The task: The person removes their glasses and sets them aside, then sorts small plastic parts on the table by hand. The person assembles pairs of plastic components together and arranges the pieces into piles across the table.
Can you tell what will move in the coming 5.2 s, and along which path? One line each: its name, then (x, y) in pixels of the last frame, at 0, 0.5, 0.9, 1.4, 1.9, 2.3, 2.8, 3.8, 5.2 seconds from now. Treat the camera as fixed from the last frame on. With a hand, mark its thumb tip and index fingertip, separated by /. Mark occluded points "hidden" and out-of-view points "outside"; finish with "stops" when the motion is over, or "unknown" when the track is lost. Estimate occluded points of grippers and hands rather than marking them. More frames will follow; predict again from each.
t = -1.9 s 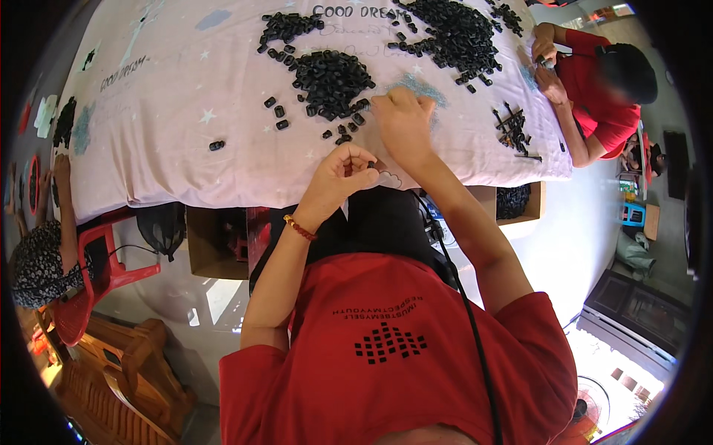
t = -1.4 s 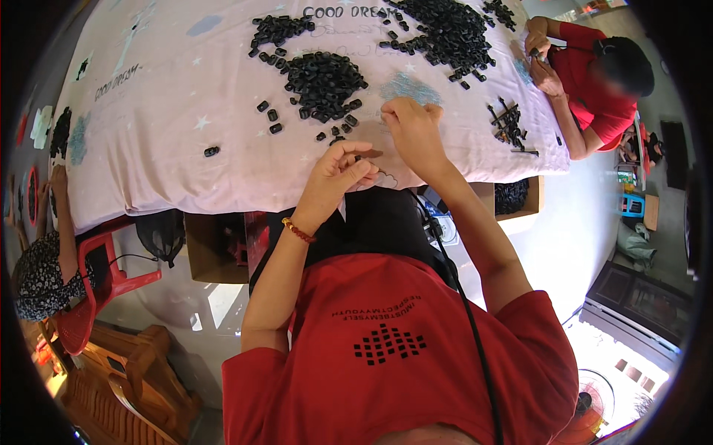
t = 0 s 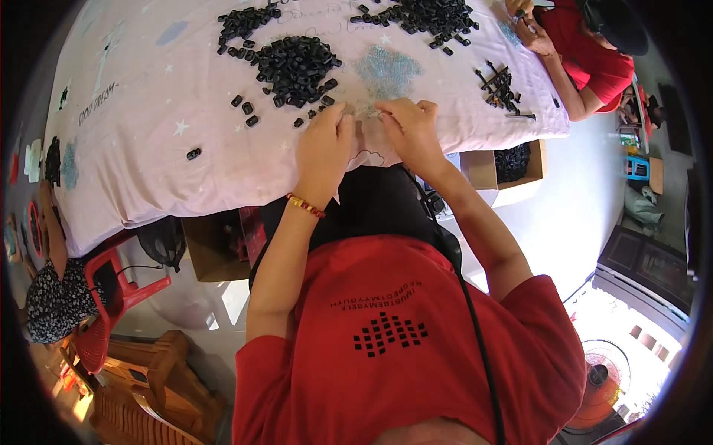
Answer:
small black plastic parts (handful): hidden hidden hidden (331, 108) (349, 133) (346, 135) (340, 141) stops
left hand: (346, 117)/(342, 110) (331, 87)/(328, 87) (329, 87)/(322, 91) (331, 112)/(327, 112) (349, 137)/(340, 132) (347, 141)/(341, 136) (341, 146)/(335, 140) stops
right hand: (383, 118)/(380, 110) (429, 104)/(428, 95) (426, 107)/(425, 99) (426, 108)/(425, 100) (386, 134)/(372, 119) (395, 127)/(384, 105) (383, 115)/(378, 92) (372, 109)/(368, 80) (358, 102)/(354, 76)

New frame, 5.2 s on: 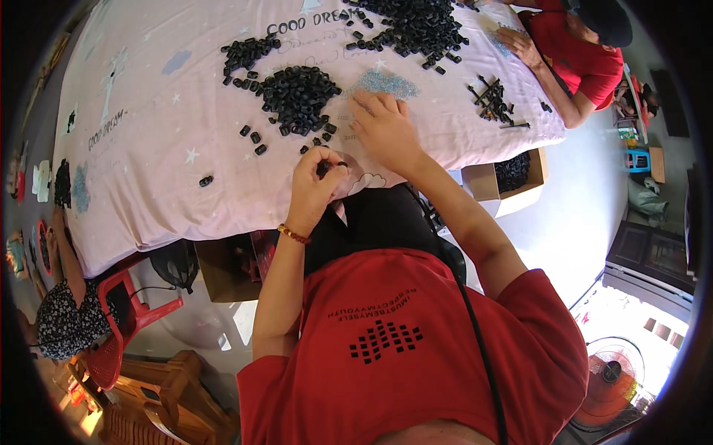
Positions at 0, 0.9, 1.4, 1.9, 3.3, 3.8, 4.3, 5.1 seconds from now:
small black plastic parts (handful): (340, 165) (340, 165) (339, 166) (333, 152) (332, 159) (324, 155) (319, 158) (296, 153)
pile of tiny translucent blue parts: (383, 87) (389, 83) (377, 100) (376, 104) (381, 97) (386, 92) (384, 91) (375, 99)
left hand: (344, 170)/(338, 166) (342, 169)/(337, 166) (342, 171)/(337, 167) (336, 157)/(334, 156) (334, 162)/(342, 156) (330, 157)/(335, 150) (330, 156)/(331, 150) (280, 152)/(293, 144)
right hand: (359, 126)/(354, 102) (361, 110)/(364, 84) (376, 102)/(380, 78) (381, 109)/(379, 84) (375, 116)/(379, 86) (365, 128)/(368, 91) (359, 139)/(359, 101) (341, 129)/(338, 124)

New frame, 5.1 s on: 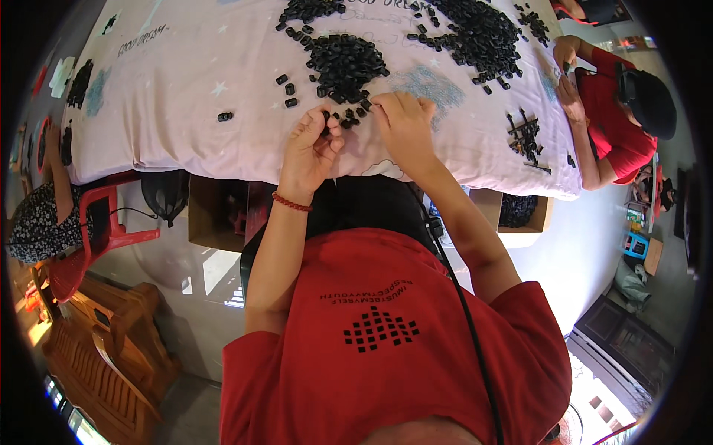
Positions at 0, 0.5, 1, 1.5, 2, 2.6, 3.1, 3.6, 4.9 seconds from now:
small black plastic parts (handful): (325, 117) (334, 118) (345, 125) (349, 127) (360, 134) stops
left hand: (310, 111)/(326, 108) (325, 118)/(338, 112) (335, 125)/(345, 120) (341, 127)/(356, 118) (352, 132)/(360, 128) stops
right hand: (376, 110)/(375, 104) (382, 103)/(381, 96) (388, 126)/(387, 121) (383, 124)/(382, 116) (372, 132)/(372, 125) (378, 135)/(369, 126) (375, 135)/(368, 131) (376, 98)/(374, 96) (373, 127)/(372, 122)

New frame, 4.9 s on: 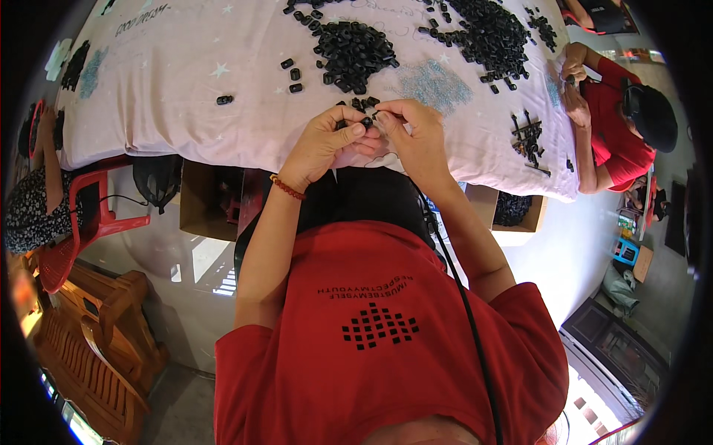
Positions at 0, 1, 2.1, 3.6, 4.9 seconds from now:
small black plastic parts (handful): (365, 122) hidden (370, 122) (369, 125) (305, 91)
right hand: (380, 118)/(379, 113) (379, 120)/(379, 115) (375, 122)/(377, 110) (362, 140)/(372, 120) (470, 122)/(469, 108)

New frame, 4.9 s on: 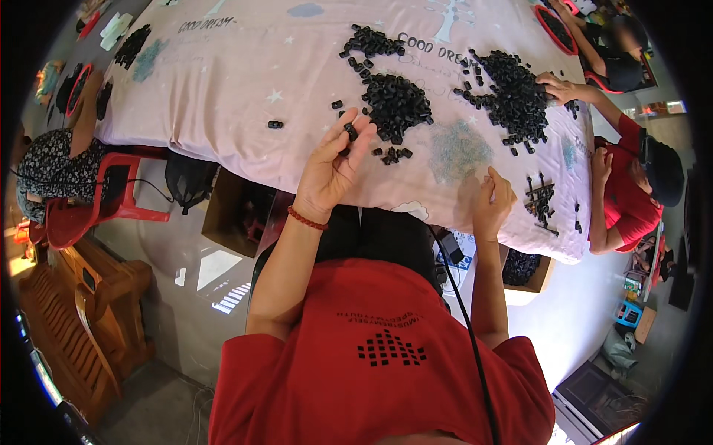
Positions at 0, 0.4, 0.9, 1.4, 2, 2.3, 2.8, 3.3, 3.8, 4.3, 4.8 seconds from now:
small black plastic parts (handful): (351, 132) (344, 135) (308, 129) (277, 126) stops
left hand: (338, 130)/(354, 114) (343, 131)/(353, 118) (285, 120)/(294, 113) (266, 115)/(254, 97) (348, 127)/(349, 108) (340, 121)/(345, 112) (338, 117)/(343, 109) (358, 71)/(365, 64) (374, 53)/(379, 46) (361, 73)/(364, 69) (363, 93)/(363, 91)

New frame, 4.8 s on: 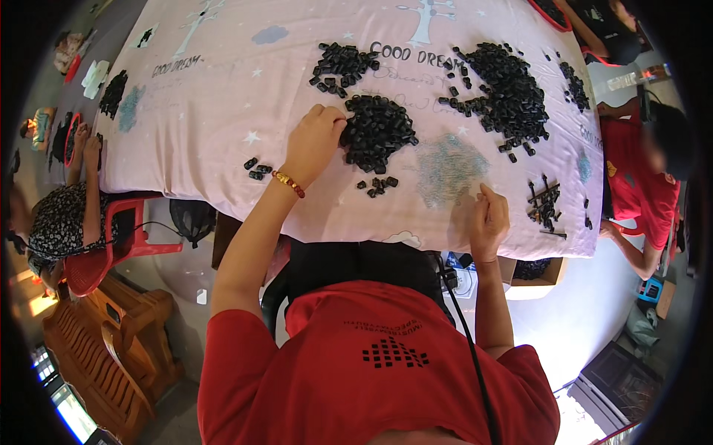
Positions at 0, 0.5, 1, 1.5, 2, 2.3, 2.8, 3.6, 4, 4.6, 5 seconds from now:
left hand: (339, 119)/(339, 116) (349, 97)/(351, 90) (352, 98)/(351, 94) (358, 86)/(359, 81) (371, 111)/(373, 104) (359, 115)/(363, 101) (358, 94)/(360, 88) (379, 99)/(387, 95) (366, 89)/(370, 86) (364, 86)/(369, 77) (335, 87)/(336, 86)

